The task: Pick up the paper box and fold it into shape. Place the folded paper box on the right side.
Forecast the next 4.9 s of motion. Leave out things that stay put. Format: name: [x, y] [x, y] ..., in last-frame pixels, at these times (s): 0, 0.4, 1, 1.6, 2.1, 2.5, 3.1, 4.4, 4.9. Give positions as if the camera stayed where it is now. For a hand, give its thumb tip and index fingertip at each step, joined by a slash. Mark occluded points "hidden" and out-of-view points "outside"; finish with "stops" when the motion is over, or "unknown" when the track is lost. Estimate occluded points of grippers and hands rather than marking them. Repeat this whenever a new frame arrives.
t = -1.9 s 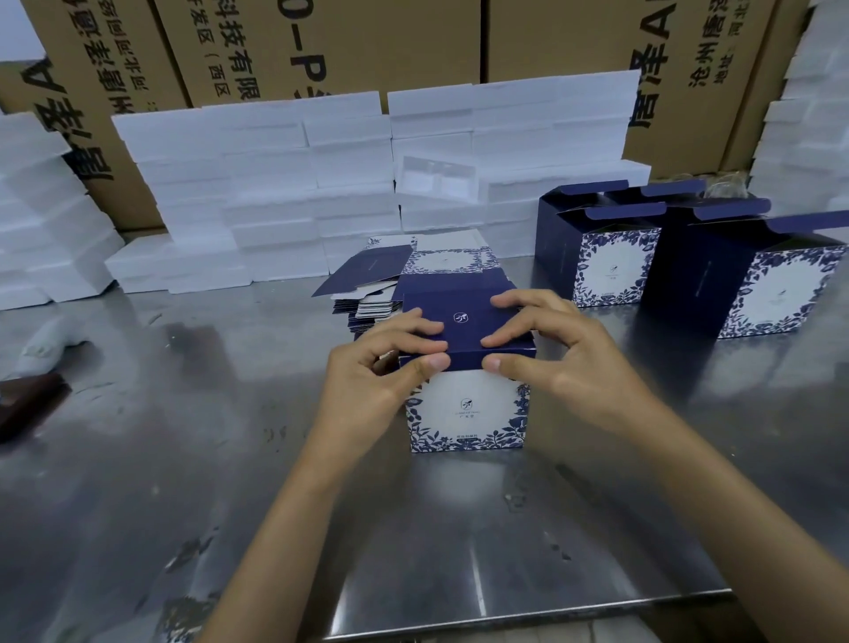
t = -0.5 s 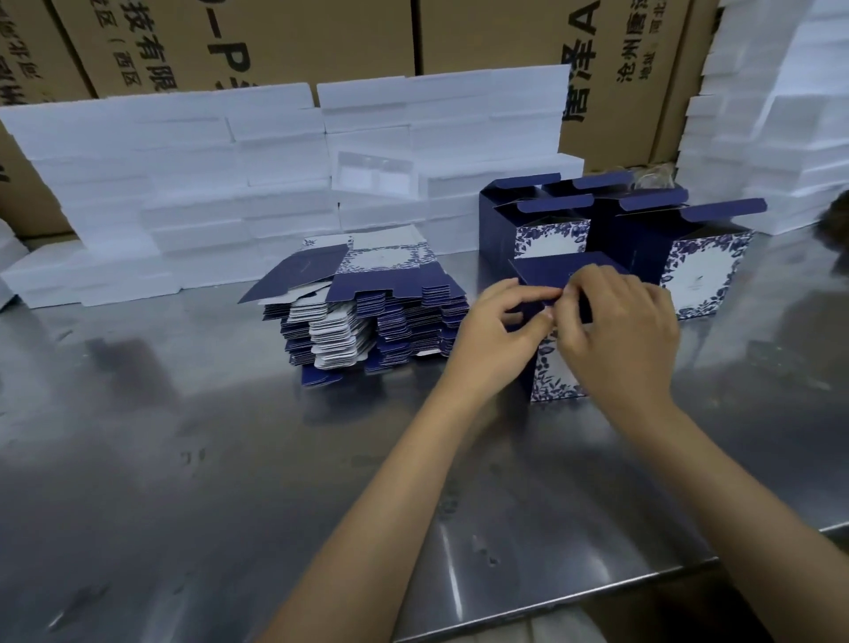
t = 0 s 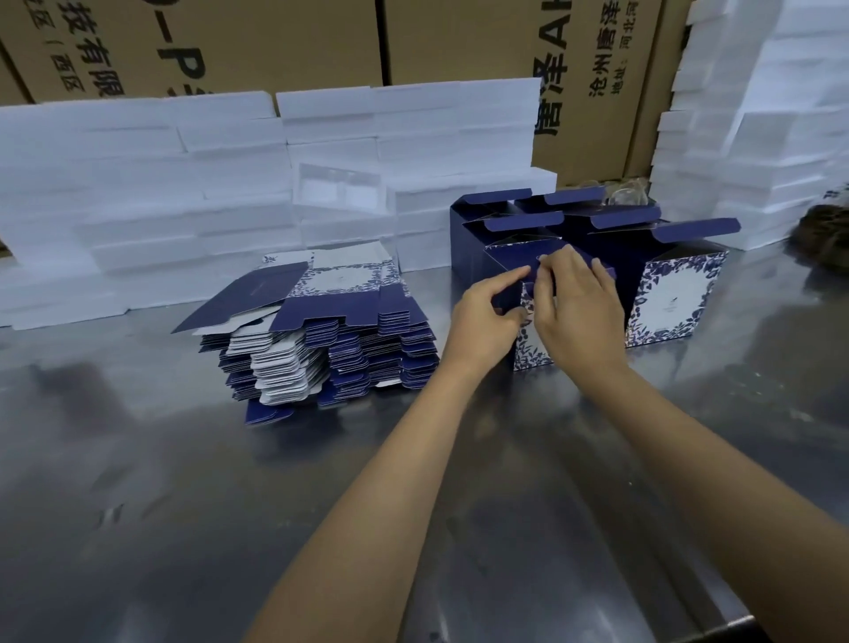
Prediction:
navy floral paper box: [547, 305] [547, 302] [571, 298] stops
navy floral paper box: [305, 285] [305, 285] [305, 285] [303, 288] [299, 270] [390, 271] [390, 294] [360, 352] [342, 311]
left hand: [522, 312]/[526, 269] [514, 327]/[524, 264] [391, 305]/[413, 270] [241, 325]/[207, 318] [232, 331]/[200, 254] [283, 342]/[312, 263] [259, 310]/[253, 275] [235, 302]/[262, 318] [227, 304]/[198, 296]
right hand: [547, 275]/[548, 279] [535, 276]/[547, 273] [459, 301]/[474, 260] [338, 297]/[369, 294] [378, 286]/[373, 292] [459, 250]/[416, 289] [451, 306]/[436, 297] [417, 279]/[394, 295] [404, 285]/[386, 302]

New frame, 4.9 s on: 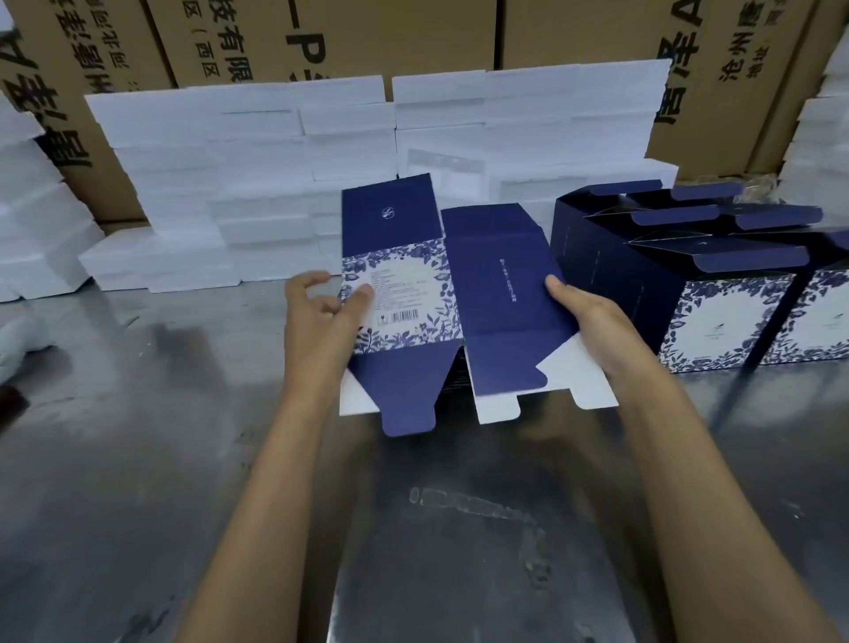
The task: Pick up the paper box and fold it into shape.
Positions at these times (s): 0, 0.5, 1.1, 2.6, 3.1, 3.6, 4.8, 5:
navy floral paper box: [458, 298] [443, 268] [430, 274] [420, 277] [428, 276] [433, 271] [439, 275] [440, 275]
left hand: [365, 284]/[337, 273] [430, 287]/[400, 212] [407, 272]/[387, 239] [396, 284]/[396, 250] [406, 280]/[410, 247] [425, 291]/[416, 238] [421, 281]/[422, 264] [412, 282]/[412, 258]
right hand: [541, 277]/[519, 293] [511, 270]/[495, 253] [450, 301]/[478, 253] [460, 302]/[500, 325] [470, 267]/[487, 231] [453, 284]/[471, 236] [456, 286]/[454, 257] [467, 279]/[464, 259]

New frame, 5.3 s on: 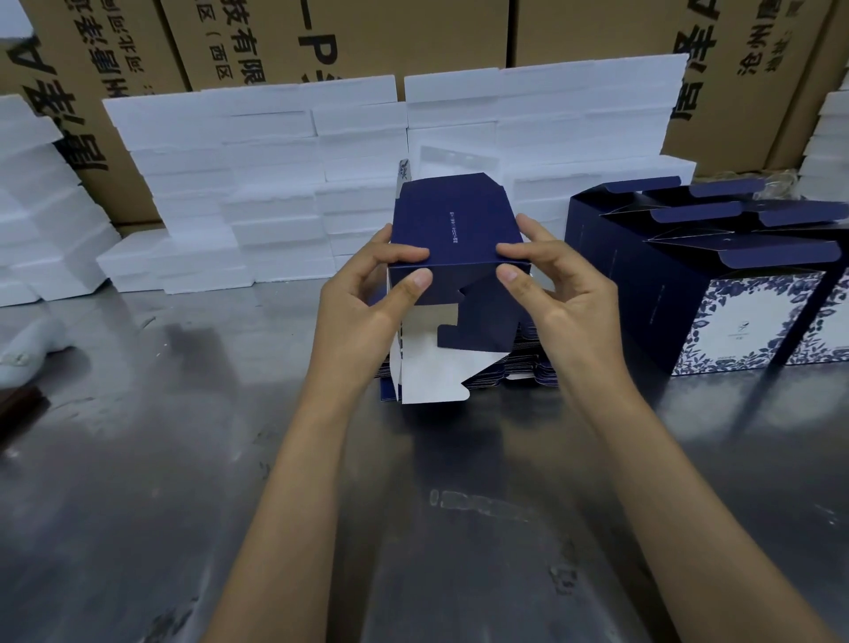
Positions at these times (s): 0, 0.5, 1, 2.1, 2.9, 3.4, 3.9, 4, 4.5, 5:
navy floral paper box: [456, 273] [413, 221] [479, 252] [461, 272] [460, 274] [459, 263] [459, 256] [461, 254] [475, 261] [479, 264]
left hand: [424, 278]/[425, 254] [358, 260]/[349, 233] [469, 329]/[463, 356] [459, 280]/[457, 257] [431, 276]/[432, 256] [480, 348]/[456, 240] [461, 308]/[466, 243] [463, 307]/[470, 251] [474, 318]/[456, 242] [465, 317]/[427, 221]
right hand: [502, 275]/[501, 252] [507, 263]/[515, 222] [525, 259]/[535, 219] [474, 283]/[477, 261] [491, 282]/[487, 258] [529, 247]/[520, 220] [534, 318]/[495, 244] [536, 315]/[499, 243] [486, 293]/[502, 258] [484, 292]/[508, 269]

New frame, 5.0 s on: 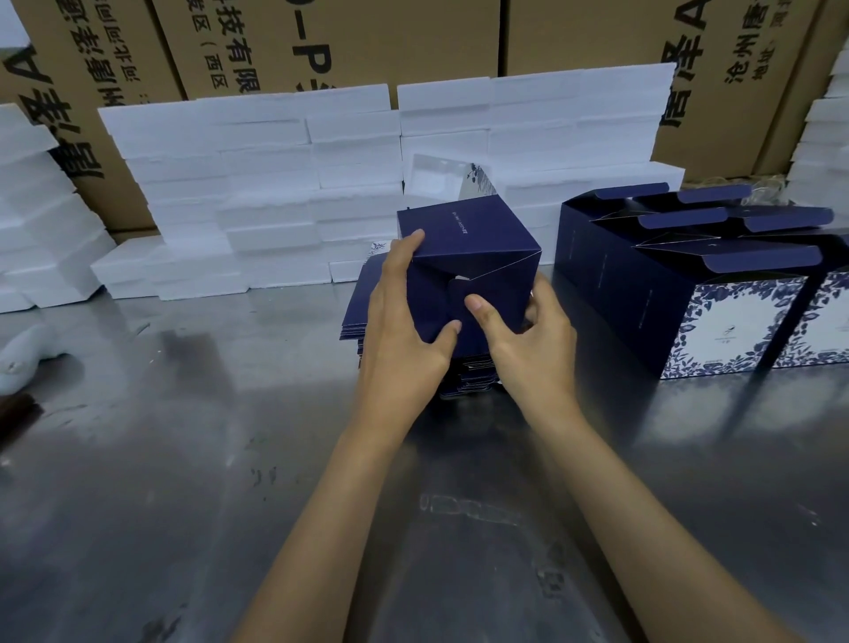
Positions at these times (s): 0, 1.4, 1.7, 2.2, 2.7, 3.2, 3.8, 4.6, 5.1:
navy floral paper box: [468, 272] [468, 270] [478, 271] [477, 268] [479, 272] [475, 270] [474, 272] [522, 373] [506, 431]
left hand: [455, 324]/[416, 230] [443, 317]/[424, 230] [451, 314]/[435, 239] [446, 316]/[426, 229] [443, 322]/[416, 230] [447, 321]/[412, 228] [409, 265]/[392, 249] [475, 347]/[465, 288] [446, 382]/[449, 373]
right hand: [473, 298]/[498, 276] [490, 280]/[499, 277] [506, 270]/[516, 281] [498, 278]/[516, 272] [489, 285]/[524, 275] [482, 289]/[519, 271] [559, 252]/[521, 280] [568, 333]/[554, 314] [538, 401]/[545, 322]

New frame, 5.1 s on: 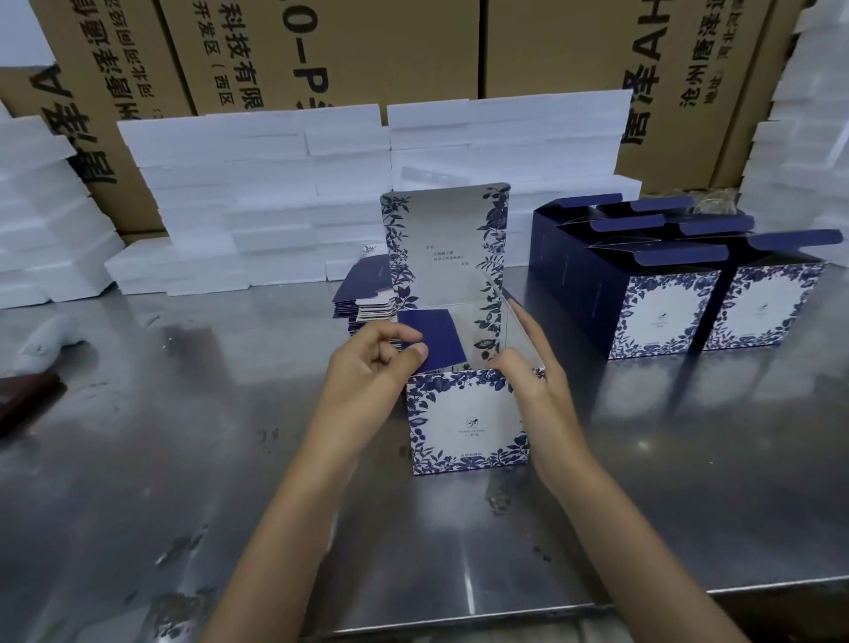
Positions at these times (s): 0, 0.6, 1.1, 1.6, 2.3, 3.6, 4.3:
navy floral paper box: [464, 384] [465, 380] [467, 380] [465, 377] [472, 379] [446, 382] [448, 381]
left hand: [418, 347]/[420, 339] [413, 332]/[425, 334] [405, 323]/[430, 326] [408, 304]/[426, 311] [427, 318]/[442, 307] [396, 315]/[419, 313] [396, 314]/[399, 303]
right hand: [488, 359]/[497, 301] [498, 353]/[501, 299] [499, 354]/[503, 300] [499, 352]/[502, 296] [509, 321]/[532, 361] [480, 311]/[520, 324] [483, 296]/[476, 272]

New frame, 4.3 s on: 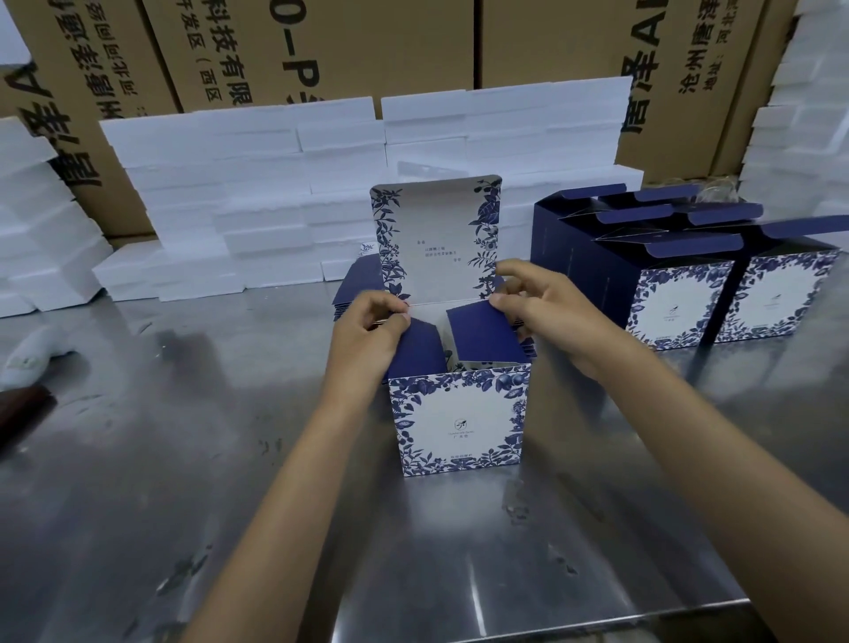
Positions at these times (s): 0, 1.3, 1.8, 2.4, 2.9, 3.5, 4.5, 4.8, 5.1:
navy floral paper box: [458, 384] [464, 385] [465, 386] [466, 386] [465, 387] [467, 390] [469, 379] [487, 375] [520, 377]
left hand: [402, 315]/[405, 304] [432, 297]/[440, 303] [421, 298]/[422, 311] [393, 301]/[383, 311] [429, 301]/[422, 288] [461, 370]/[462, 366] [438, 369]/[440, 345] [442, 367]/[445, 342] [472, 366]/[474, 342]
right hand: [492, 294]/[484, 270] [452, 296]/[458, 310] [469, 296]/[481, 302] [486, 290]/[496, 306] [448, 308]/[458, 315] [486, 373]/[475, 358] [510, 362]/[521, 351] [536, 359]/[538, 344] [568, 360]/[569, 340]

